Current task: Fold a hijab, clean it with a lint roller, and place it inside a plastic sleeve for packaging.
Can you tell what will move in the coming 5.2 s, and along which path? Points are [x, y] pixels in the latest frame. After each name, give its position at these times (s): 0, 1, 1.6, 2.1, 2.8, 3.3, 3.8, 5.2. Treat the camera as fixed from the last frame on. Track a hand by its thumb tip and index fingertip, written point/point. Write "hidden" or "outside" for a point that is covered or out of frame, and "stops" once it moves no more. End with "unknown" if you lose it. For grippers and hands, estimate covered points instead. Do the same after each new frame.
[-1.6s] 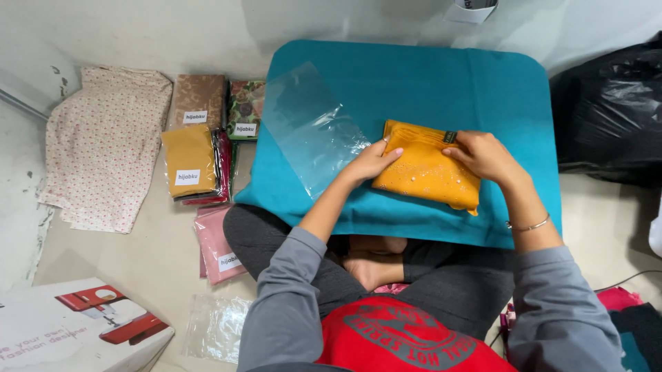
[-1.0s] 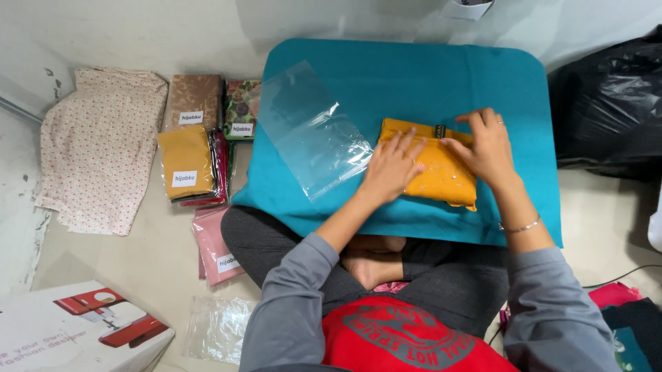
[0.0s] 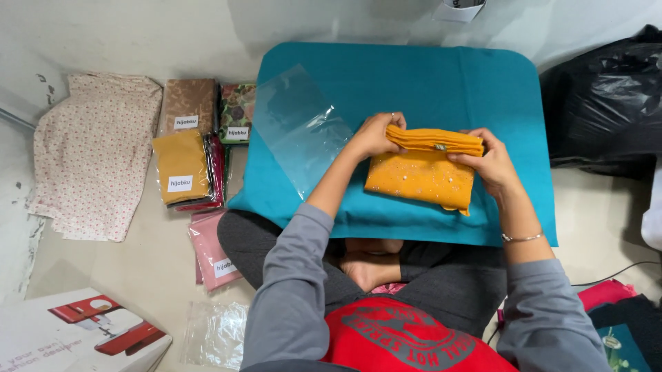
mustard yellow beaded hijab: [424, 167] [413, 166] [410, 153] [390, 187] [383, 188] [375, 187] [357, 174] [371, 165]
clear plastic sleeve: [302, 131] [302, 131] [302, 131] [304, 136] [303, 134] [306, 136] [307, 143] [350, 131]
left hand: [402, 152]/[399, 129] [386, 145]/[395, 128] [322, 183]/[318, 173] [319, 183]/[324, 173] [332, 187]/[344, 161] [342, 194]/[356, 167] [375, 214]/[385, 182] [365, 162]/[373, 155]
right hand: [451, 158]/[459, 142] [425, 204]/[427, 185] [434, 178]/[441, 163] [421, 204]/[422, 190] [401, 207]/[407, 194] [393, 205]/[395, 193] [386, 206]/[389, 193] [399, 177]/[399, 166]

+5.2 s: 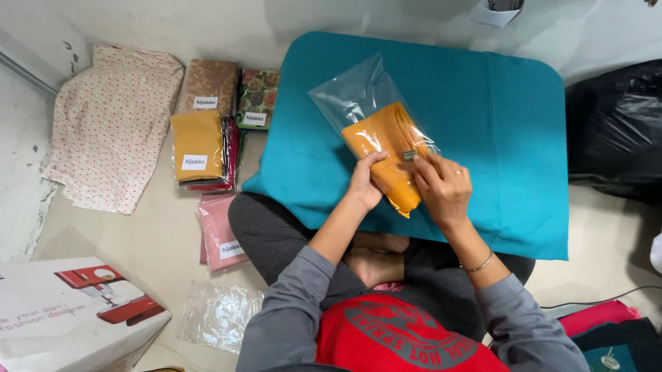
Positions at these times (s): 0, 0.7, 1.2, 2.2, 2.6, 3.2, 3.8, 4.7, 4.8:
mustard yellow beaded hijab: [389, 155] [405, 144] [410, 143] [386, 138] [375, 143] [367, 134] [366, 134] [323, 162] [318, 148]
clear plastic sleeve: [372, 119] [376, 109] [389, 101] [386, 143] [377, 148] [375, 150] [377, 152] [334, 144] [344, 135]
left hand: [382, 152]/[391, 146] [392, 151]/[393, 137] [407, 156]/[405, 138] [403, 172]/[405, 164] [400, 206]/[397, 187] [390, 224]/[385, 196] [381, 204]/[391, 190] [313, 89]/[324, 93] [375, 87]/[375, 91]
right hand: [417, 169]/[419, 158] [448, 173]/[454, 162] [433, 174]/[440, 163] [411, 160]/[418, 154] [402, 165]/[405, 157] [421, 157]/[405, 157] [437, 166]/[434, 160] [452, 161]/[421, 138] [462, 156]/[432, 140]

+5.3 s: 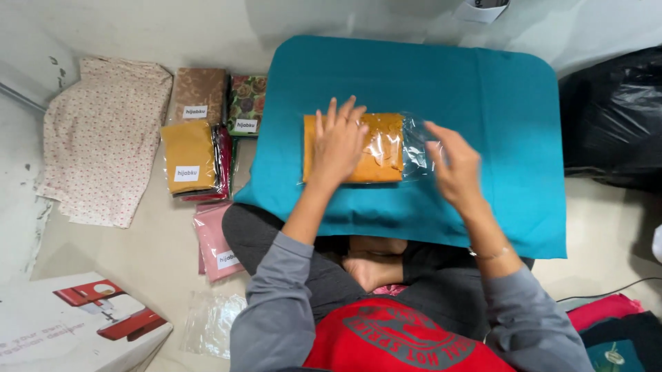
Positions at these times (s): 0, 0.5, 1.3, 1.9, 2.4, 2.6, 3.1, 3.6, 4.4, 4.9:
clear plastic sleeve: [369, 148] [371, 154] [370, 154] [369, 153] [373, 153] [373, 153] [373, 153] [373, 153] [375, 159] [376, 163]
white hijabku label card: hidden hidden hidden hidden hidden hidden hidden hidden [459, 180] [408, 165]
left hand: [366, 127]/[361, 106] [374, 155]/[363, 124] [364, 150]/[358, 123] [366, 152]/[362, 124] [382, 166]/[369, 128] [387, 173]/[373, 128] [381, 176]/[375, 130] [383, 174]/[375, 129] [443, 187]/[442, 174] [448, 196]/[452, 182]
right hand: [430, 142]/[430, 124] [381, 164]/[386, 133] [432, 127]/[412, 132] [418, 119]/[404, 123] [436, 114]/[425, 116] [490, 59]/[483, 60] [475, 1]/outside [480, 0]/outside [464, 180]/[460, 174] [414, 168]/[415, 161]

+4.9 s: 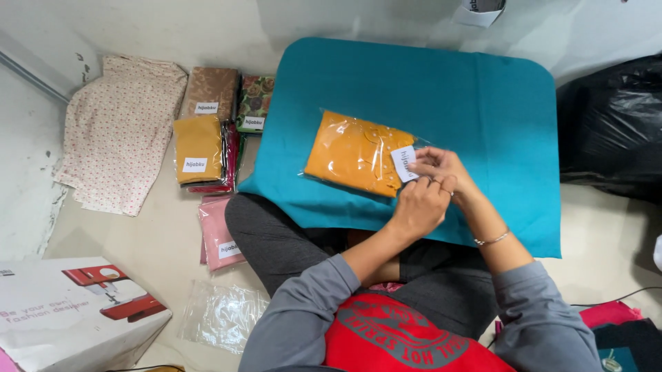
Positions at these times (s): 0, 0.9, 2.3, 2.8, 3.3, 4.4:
white hijabku label card: [405, 163] [371, 168] [366, 163] [365, 163] [363, 162] [353, 162]
left hand: [441, 191]/[446, 178] [445, 206]/[448, 198] [445, 212]/[455, 199] [445, 213]/[454, 199] [443, 214]/[451, 203] [352, 163]/[335, 149]
right hand: [411, 166]/[412, 159] [385, 188]/[381, 176] [383, 182]/[374, 169] [383, 181]/[373, 165] [379, 180]/[370, 164] [380, 185]/[367, 175]

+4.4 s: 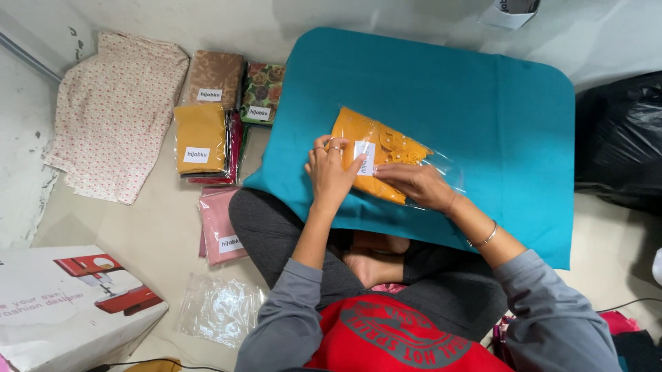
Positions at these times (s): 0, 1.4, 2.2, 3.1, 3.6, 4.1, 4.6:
mustard yellow beaded hijab: [372, 155] [372, 155] [372, 155] [372, 155] [372, 155] [446, 133] [436, 129]
clear plastic sleeve: [388, 161] [386, 160] [386, 158] [382, 160] [389, 163] [438, 120] [435, 116]
white hijabku label card: [364, 158] [363, 156] [371, 152] [369, 157] [391, 160] [420, 164] [413, 163]
left hand: [362, 158]/[345, 143] [357, 162]/[350, 147] [355, 160]/[346, 144] [373, 165]/[375, 141] [424, 159]/[428, 133] [424, 118]/[417, 95] [404, 72]/[406, 75]
right hand: [390, 183]/[378, 172] [389, 177]/[372, 164] [389, 173]/[378, 156] [398, 184]/[381, 167] [484, 180]/[468, 174] [487, 118]/[495, 96] [490, 105]/[485, 102]

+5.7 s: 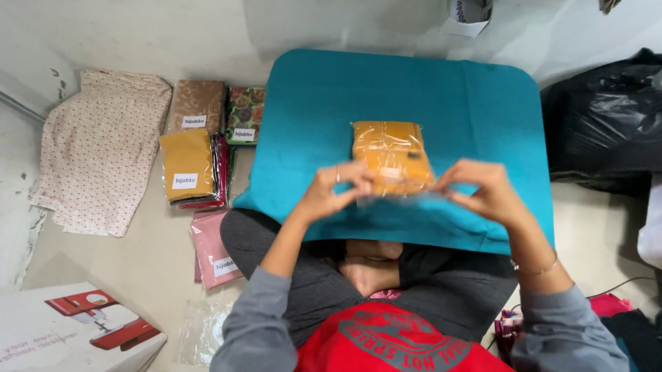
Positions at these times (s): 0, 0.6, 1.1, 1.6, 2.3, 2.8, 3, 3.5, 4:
mustard yellow beaded hijab: [391, 157] [386, 166] [387, 166] [386, 165] [244, 207] [210, 257] [224, 257] [218, 260] [217, 255]
clear plastic sleeve: [393, 164] [386, 168] [387, 167] [386, 165] [244, 206] [210, 257] [225, 258] [218, 260] [217, 255]
white hijabku label card: hidden hidden hidden hidden [258, 239] [221, 277] [235, 278] hidden hidden
left hand: [366, 190]/[364, 188] [348, 214]/[349, 213] [352, 203]/[359, 198] [357, 205]/[357, 182] [202, 199]/[191, 182] [182, 232]/[182, 236] [204, 232]/[202, 234] [223, 232]/[206, 220] [230, 237]/[220, 216]
right hand: [447, 190]/[443, 182] [427, 220]/[426, 219] [419, 195]/[428, 190] [407, 216]/[413, 188] [400, 190]/[398, 161] [418, 198]/[414, 187] stops

